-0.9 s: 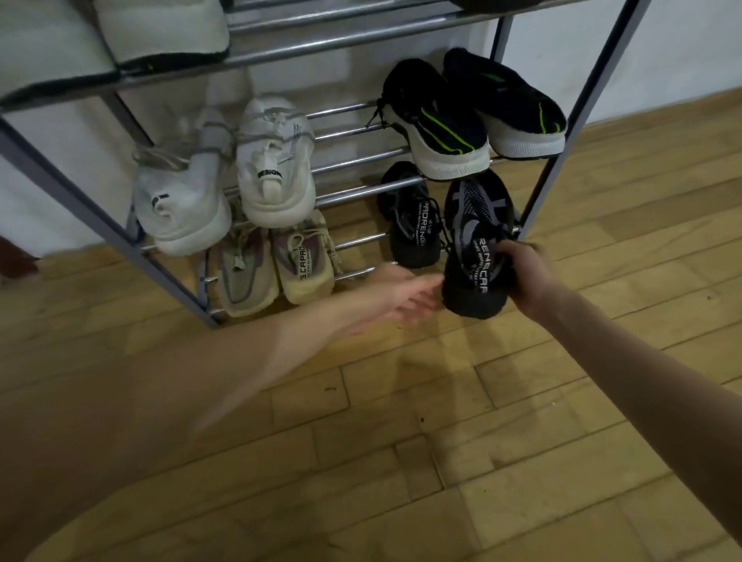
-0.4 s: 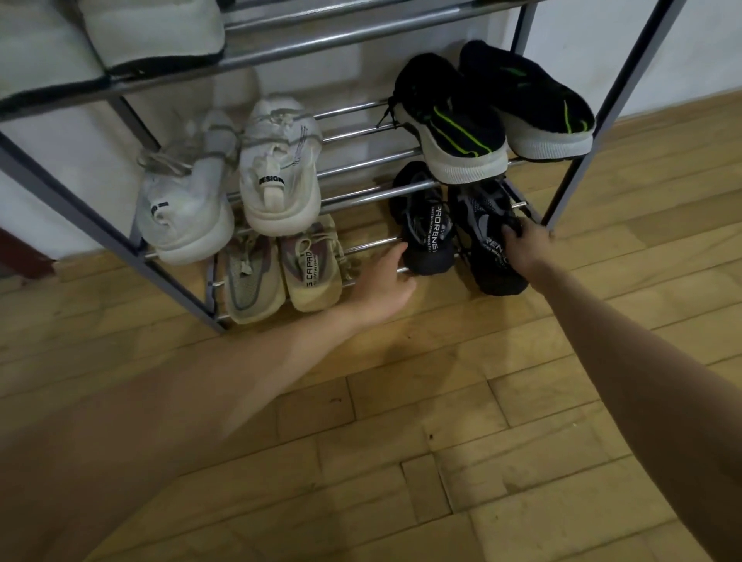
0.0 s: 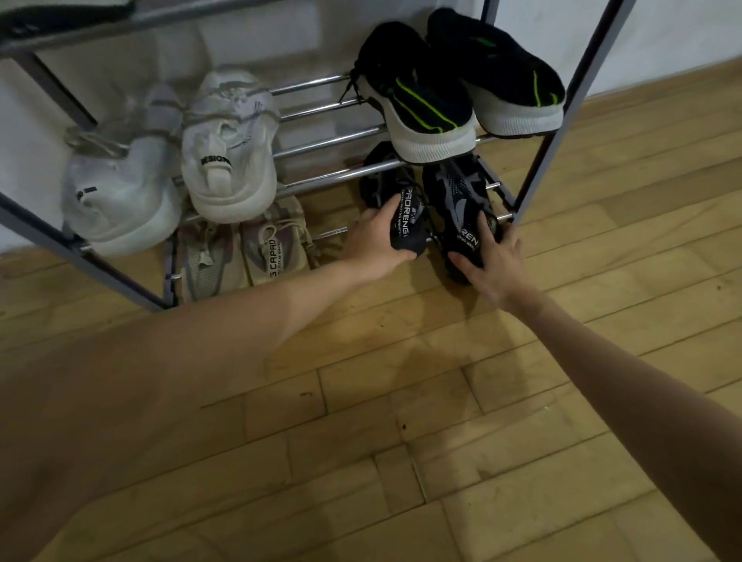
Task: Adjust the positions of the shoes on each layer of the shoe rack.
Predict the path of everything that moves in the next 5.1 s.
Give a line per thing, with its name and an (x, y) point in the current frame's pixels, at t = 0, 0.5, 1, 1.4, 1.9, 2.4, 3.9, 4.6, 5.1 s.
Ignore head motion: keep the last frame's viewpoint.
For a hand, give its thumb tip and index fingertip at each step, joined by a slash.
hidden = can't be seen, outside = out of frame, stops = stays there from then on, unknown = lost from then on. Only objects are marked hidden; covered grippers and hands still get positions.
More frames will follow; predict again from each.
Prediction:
black sneaker with white lettering: (461, 214) (468, 199) (465, 195) (468, 179) (476, 185) (480, 186) (463, 191) stops
black sneaker with white lettering: (394, 199) (395, 203) (392, 203) (394, 204) (404, 201) (427, 200) (403, 197) stops
white sneaker: (123, 180) (123, 180) (123, 180) (123, 180) (123, 180) (123, 180) (106, 152) (99, 163) (103, 169)
white sneaker: (231, 145) (231, 145) (231, 145) (231, 145) (231, 145) (231, 145) (208, 133) (194, 146) (200, 147)
left hand: (416, 253)/(396, 194) (392, 251)/(387, 210) (391, 253)/(387, 213) (393, 252)/(387, 210) (423, 242)/(407, 220) (439, 238)/(427, 206) (104, 252)/(103, 207) (114, 252)/(84, 189) (178, 304)/(169, 305)
right hand: (452, 253)/(485, 210) (497, 218)/(494, 189) (455, 228)/(476, 195) (458, 196)/(474, 166) (478, 229)/(492, 181) (486, 241)/(502, 181) (194, 214)/(202, 151) (182, 217)/(198, 135) (262, 267)/(317, 251)

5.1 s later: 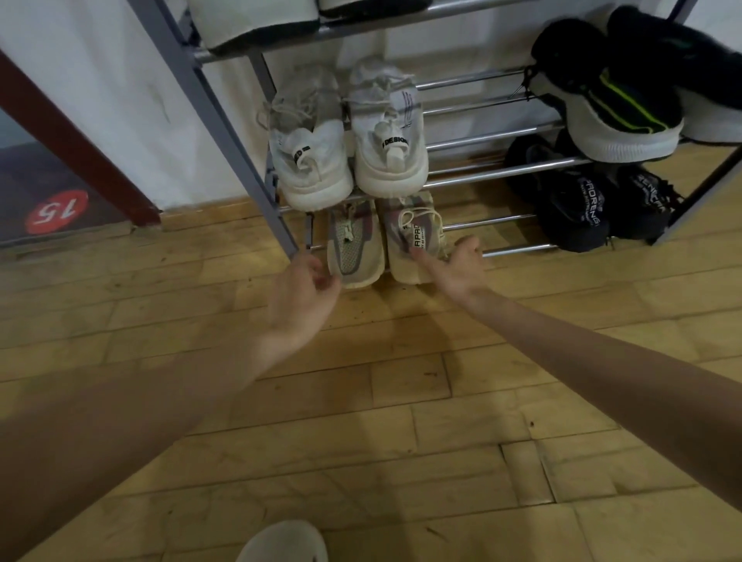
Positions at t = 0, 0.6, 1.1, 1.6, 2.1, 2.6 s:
beige knit sneaker: (355, 241) (355, 240) (339, 264) (355, 355) (391, 276) (357, 247)
beige knit sneaker: (413, 235) (454, 230) (458, 227) (460, 236) (460, 236) (457, 222)
left hand: (338, 272)/(327, 272) (358, 279)/(354, 276) (272, 307)/(274, 303) (273, 295)/(272, 298) (400, 330)/(400, 341) (369, 288)/(371, 278)
right hand: (409, 249)/(455, 242) (466, 253)/(485, 254) (464, 251)/(480, 225) (376, 354)/(374, 348) (388, 273)/(394, 285) (446, 278)/(484, 224)

